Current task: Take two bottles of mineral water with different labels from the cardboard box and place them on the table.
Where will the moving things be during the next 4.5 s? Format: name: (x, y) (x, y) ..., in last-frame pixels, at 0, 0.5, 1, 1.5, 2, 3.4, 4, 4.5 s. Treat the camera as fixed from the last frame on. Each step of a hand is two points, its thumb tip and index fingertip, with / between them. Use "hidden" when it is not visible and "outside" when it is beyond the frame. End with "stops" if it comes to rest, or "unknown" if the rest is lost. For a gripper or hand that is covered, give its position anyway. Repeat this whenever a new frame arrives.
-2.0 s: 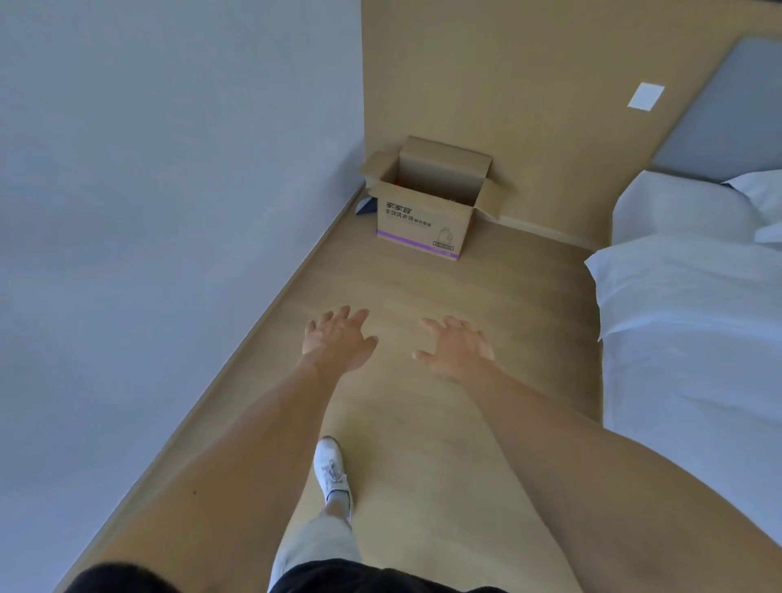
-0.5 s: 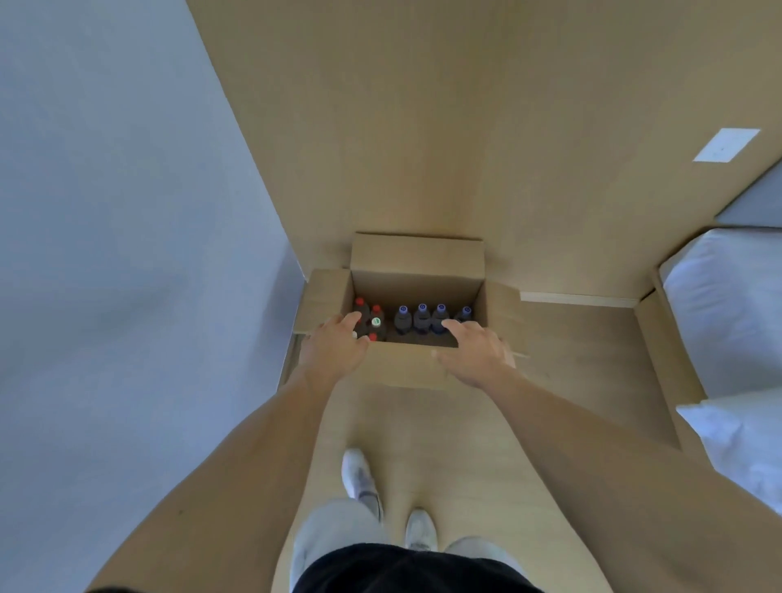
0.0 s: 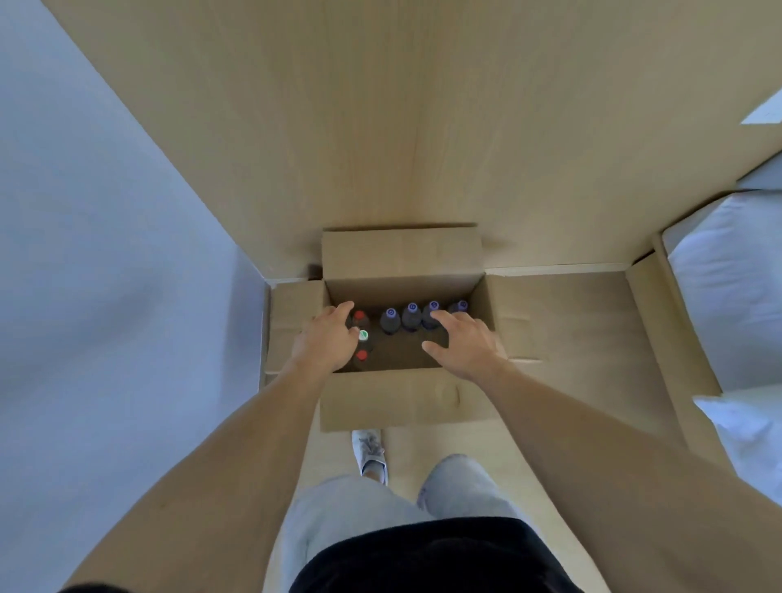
green-label water bottle with white cap: (364, 339) (364, 339) (364, 339) (370, 336) (395, 327) (426, 331) (435, 328) (438, 331)
red-label water bottle with red cap: hidden (342, 333) (342, 333) (342, 333) (342, 333) (362, 330) (391, 336) (399, 342)
left hand: (353, 326)/(349, 301) (346, 326)/(342, 306) (363, 339)/(359, 322) (364, 334)/(364, 330) (391, 323)/(392, 317) (356, 327)/(356, 326) (390, 338)/(390, 334) (403, 349)/(400, 337)
right hand: (423, 340)/(434, 311) (399, 337)/(406, 319) (390, 340)/(395, 327) (403, 344)/(409, 332) (411, 341)/(413, 319) (421, 339)/(423, 322) (430, 338)/(432, 320) (434, 342)/(435, 323)

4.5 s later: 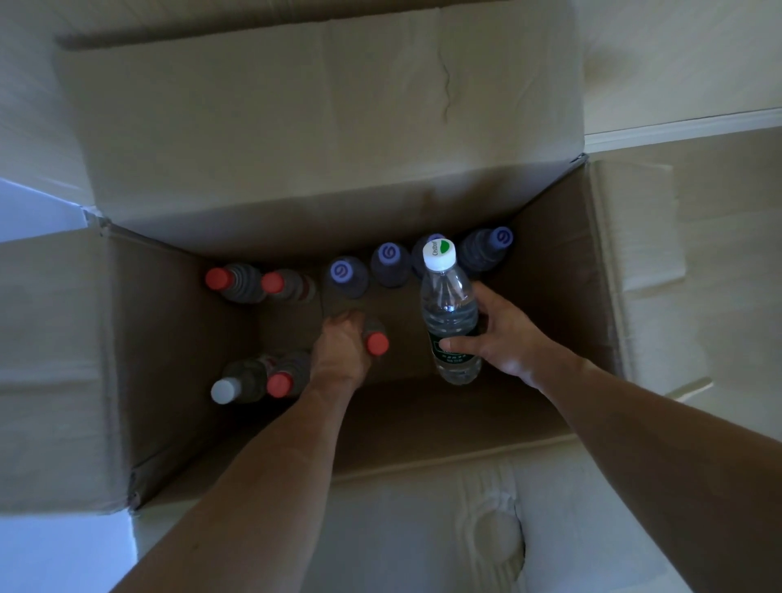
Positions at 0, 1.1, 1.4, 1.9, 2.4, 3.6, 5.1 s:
green-label water bottle with white cap: (451, 315) (469, 273) (520, 262) outside hidden hidden hidden
red-label water bottle with red cap: (365, 335) (328, 261) (382, 275) hidden hidden hidden hidden
left hand: (375, 348)/(367, 319) (248, 76)/(309, 173) outside/(392, 158) unknown
right hand: (442, 348)/(443, 295) (457, 329)/(450, 243) (500, 316)/(477, 207) unknown

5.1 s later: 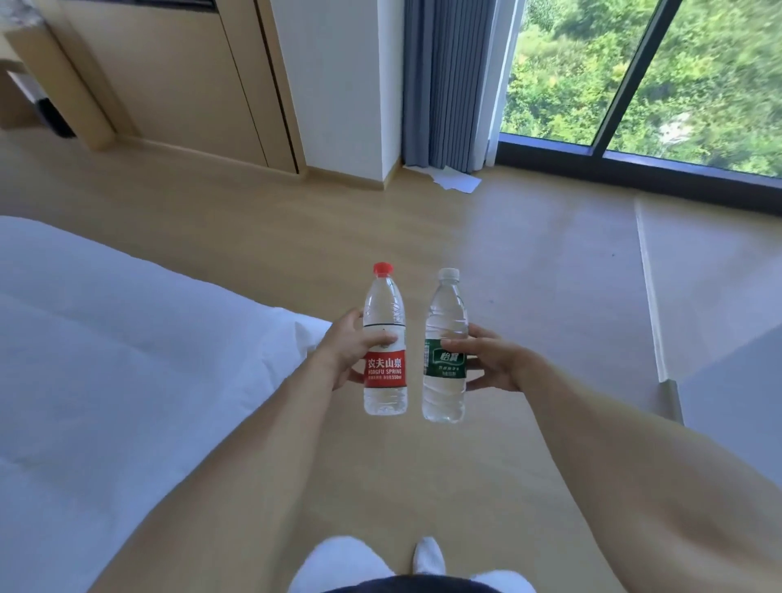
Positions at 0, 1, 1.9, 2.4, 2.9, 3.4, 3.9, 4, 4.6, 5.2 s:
green-label water bottle with white cap: (446, 348) (342, 153) (268, 111) (198, 104) (144, 97) (96, 86) (75, 79) (65, 76) (18, 69) outside
red-label water bottle with red cap: (385, 342) (311, 162) (246, 120) (174, 109) (122, 100) (78, 87) (52, 82) (43, 79) outside outside
left hand: (396, 337)/(385, 318) (316, 158)/(307, 150) (251, 116)/(237, 116) (178, 104)/(165, 104) (128, 95)/(116, 96) (81, 82)/(69, 85) (54, 77)/(45, 79) (46, 74)/(37, 77) outside outside
right hand: (440, 349)/(439, 336) (339, 151)/(339, 148) (265, 108)/(263, 112) (195, 100)/(193, 104) (141, 94)/(139, 98) (93, 83)/(94, 89) (70, 76)/(73, 81) (60, 73)/(64, 79) (13, 65)/(19, 71) outside

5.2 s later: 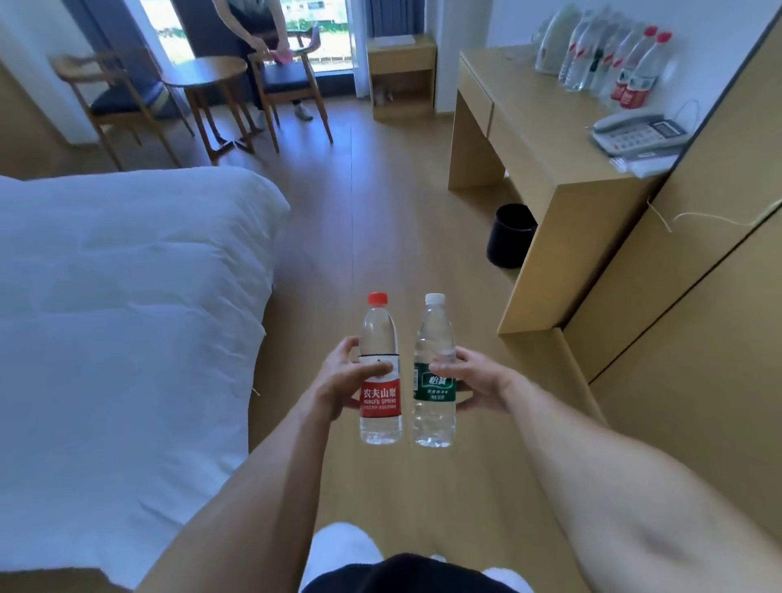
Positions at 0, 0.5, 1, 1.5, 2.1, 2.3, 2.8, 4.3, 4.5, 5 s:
green-label water bottle with white cap: (434, 373) (416, 258) (426, 195) (461, 143) (544, 102) (556, 99) (574, 80) (572, 73) stops
red-label water bottle with red cap: (379, 370) (376, 255) (395, 192) (430, 134) (515, 85) (532, 82) (560, 64) (560, 60) (574, 56) (587, 54)
left hand: (391, 367)/(370, 343) (380, 241)/(372, 233) (397, 178)/(394, 173) (435, 119)/(430, 117) (516, 76)/(519, 73) (530, 74)/(536, 70) (553, 63)/(564, 54) (574, 40)/(585, 34) (586, 38)/(594, 33) (602, 31)/(609, 29)
right hand: (428, 373)/(431, 360) (407, 244)/(412, 245) (417, 179)/(422, 181) (455, 124)/(458, 131) (537, 86)/(539, 96) (548, 83)/(555, 92) (560, 72)/(579, 70) (569, 57)/(590, 49) stops

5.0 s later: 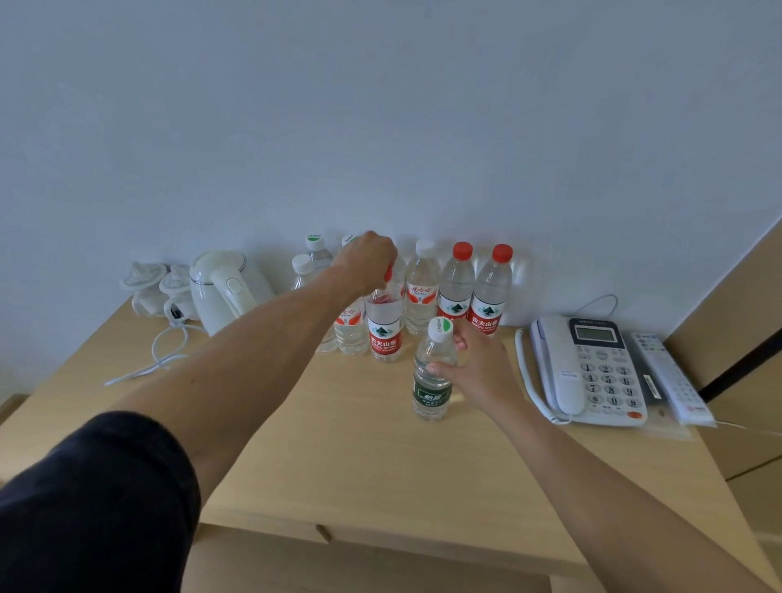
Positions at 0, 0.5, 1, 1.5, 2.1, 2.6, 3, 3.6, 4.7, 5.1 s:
green-label water bottle with white cap: (434, 372) (432, 371) (434, 367) (423, 317) (421, 315) (421, 315) (425, 322) (425, 322) hidden hidden
left hand: (379, 279)/(384, 270) (379, 276)/(385, 265) (364, 292)/(383, 256) (362, 304)/(379, 261) (361, 299)/(378, 258) (337, 267)/(355, 235) (384, 216)/(384, 199) (537, 226)/(536, 208) outside unknown
right hand: (428, 368)/(442, 331) (424, 365)/(439, 328) (425, 357)/(437, 326) (417, 306)/(428, 286) (413, 304)/(428, 278) (432, 301)/(437, 268) (471, 258)/(468, 244) (581, 270)/(585, 249) outside unknown

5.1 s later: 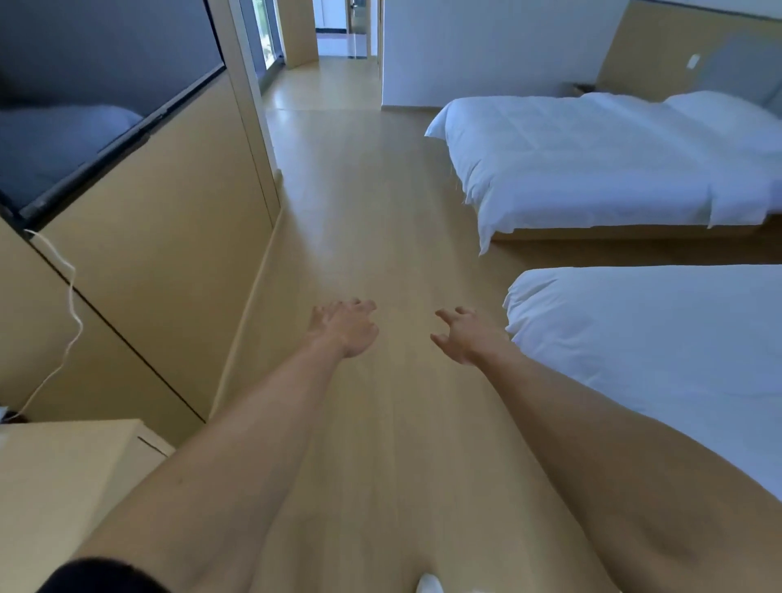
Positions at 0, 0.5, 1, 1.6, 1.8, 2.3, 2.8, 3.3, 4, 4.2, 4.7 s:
left hand: (372, 324)/(374, 304) (388, 278)/(386, 267) (354, 213)/(354, 211) (369, 162)/(370, 159) (371, 140)/(371, 140) (372, 116)/(371, 116) (369, 90)/(370, 92) (374, 77)/(373, 79) (381, 64)/(381, 66) (380, 62)/(380, 64) (380, 56)/(381, 56)
right hand: (432, 331)/(438, 310) (445, 281)/(449, 268) (399, 212)/(406, 204) (397, 165)/(404, 162) (398, 145)/(404, 145) (390, 115)/(395, 114) (386, 88)/(391, 89) (388, 80)/(392, 81) (392, 65)/(395, 65) (392, 59)/(396, 60) (392, 55)/(396, 56)

